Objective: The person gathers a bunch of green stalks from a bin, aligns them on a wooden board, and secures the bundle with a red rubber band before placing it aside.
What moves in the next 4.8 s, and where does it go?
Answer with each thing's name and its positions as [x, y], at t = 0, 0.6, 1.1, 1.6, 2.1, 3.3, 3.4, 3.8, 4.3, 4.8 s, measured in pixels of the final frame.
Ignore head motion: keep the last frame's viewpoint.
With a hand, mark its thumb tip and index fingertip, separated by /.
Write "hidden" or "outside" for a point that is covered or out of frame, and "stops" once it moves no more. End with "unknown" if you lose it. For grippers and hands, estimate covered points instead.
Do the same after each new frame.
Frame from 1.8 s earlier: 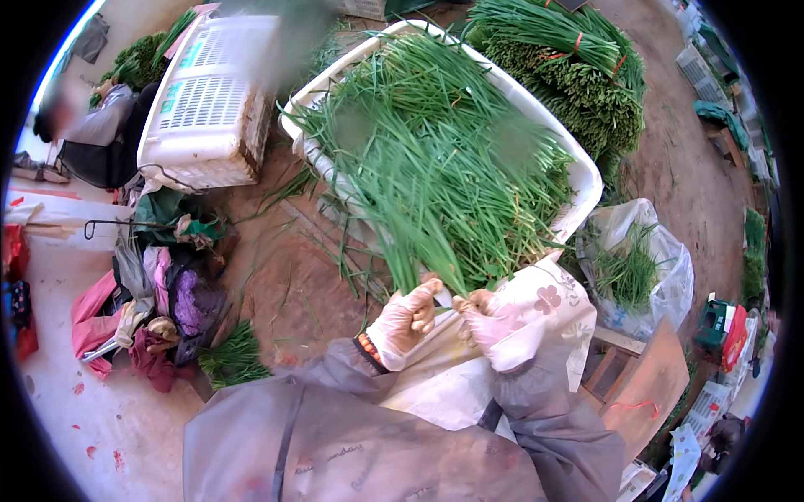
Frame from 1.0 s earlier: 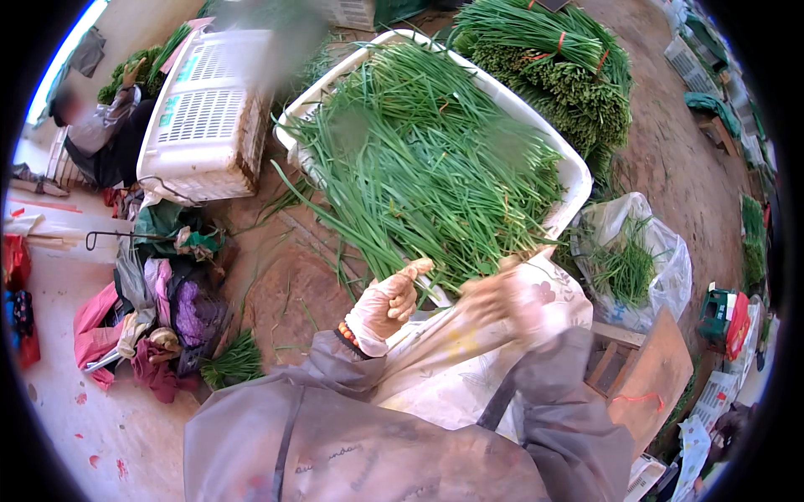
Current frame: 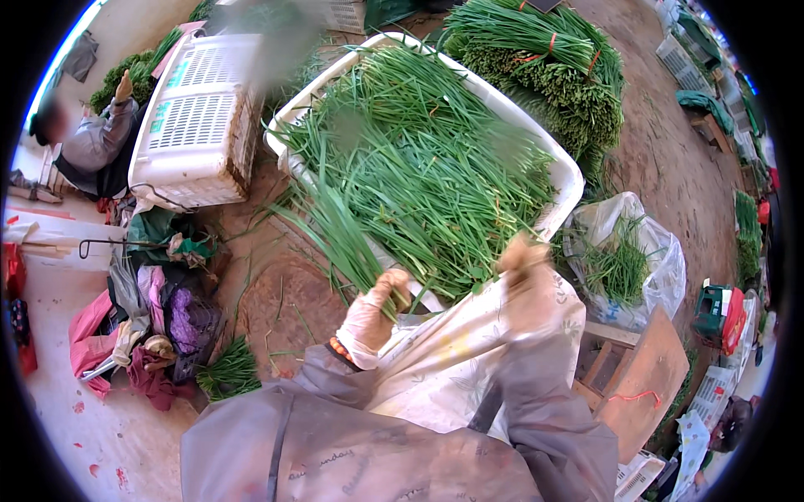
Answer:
bunch of green chive stalks: [349, 251] [319, 245] [338, 248] [348, 247] [420, 260] [332, 248] [336, 250] [331, 248] [350, 247] [382, 247]
left hand: [390, 276]/[402, 281] [346, 276]/[353, 285] [363, 276]/[378, 274] [376, 278]/[396, 271] [443, 291]/[456, 285] [351, 269]/[365, 268] [355, 275]/[370, 273] [351, 276]/[357, 284] [378, 284]/[397, 271] [411, 280]/[431, 275]
right hand: [532, 255]/[509, 256] [493, 199]/[491, 205] [616, 223]/[599, 224] [507, 234]/[520, 214] [465, 315]/[467, 313] [509, 260]/[525, 237] [440, 272]/[467, 276] [546, 209]/[540, 224] [474, 172]/[485, 153] [546, 234]/[537, 239]

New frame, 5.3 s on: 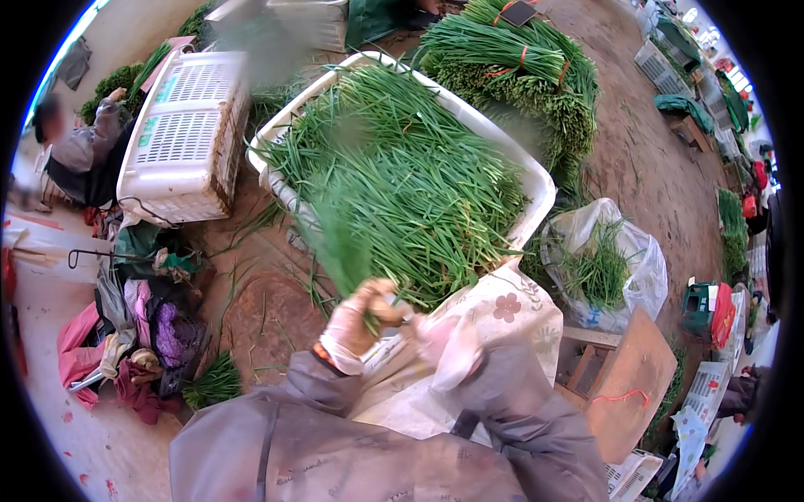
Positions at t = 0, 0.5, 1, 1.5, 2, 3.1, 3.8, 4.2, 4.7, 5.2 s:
bunch of green chive stalks: [347, 254] [312, 263] [359, 251] [329, 248] [363, 261] [267, 258] [277, 263] [285, 257] [301, 262] [346, 250]
left hand: [374, 282]/[389, 286] [334, 288]/[349, 278] [386, 279]/[403, 275] [360, 273]/[380, 264] [390, 305]/[403, 310] [296, 288]/[311, 293] [304, 294]/[318, 298] [312, 290]/[327, 296] [330, 294]/[347, 288] [367, 278]/[388, 272]
right hand: [426, 336]/[425, 329] [426, 224]/[426, 214] [419, 299]/[416, 293] [443, 283]/[439, 263] [403, 341]/[405, 349] [393, 285]/[416, 226] [453, 208]/[462, 184] [488, 190]/[495, 171] [490, 215]/[483, 205] [426, 314]/[416, 298]

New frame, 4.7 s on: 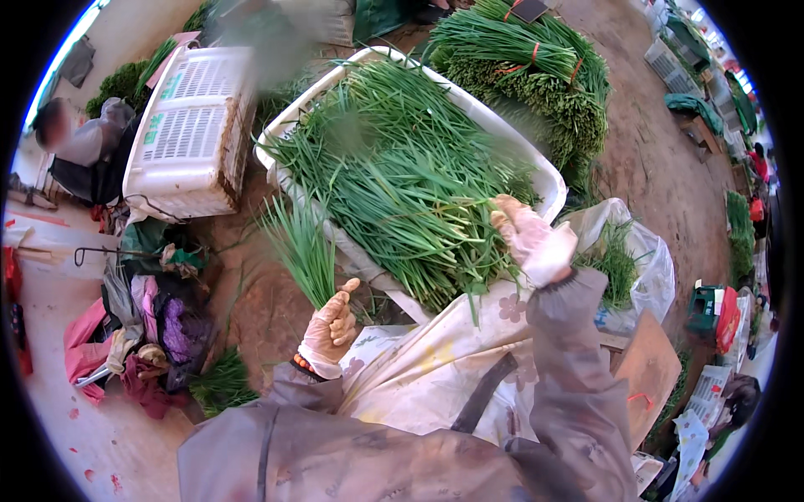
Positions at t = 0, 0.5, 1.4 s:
bunch of green chive stalks: [309, 261] [354, 249] [278, 239]
left hand: [338, 293]/[355, 287] [375, 278]/[396, 271] [315, 269]/[336, 260]
right hand: [498, 215]/[491, 205] [433, 313]/[423, 298] [564, 249]/[557, 246]

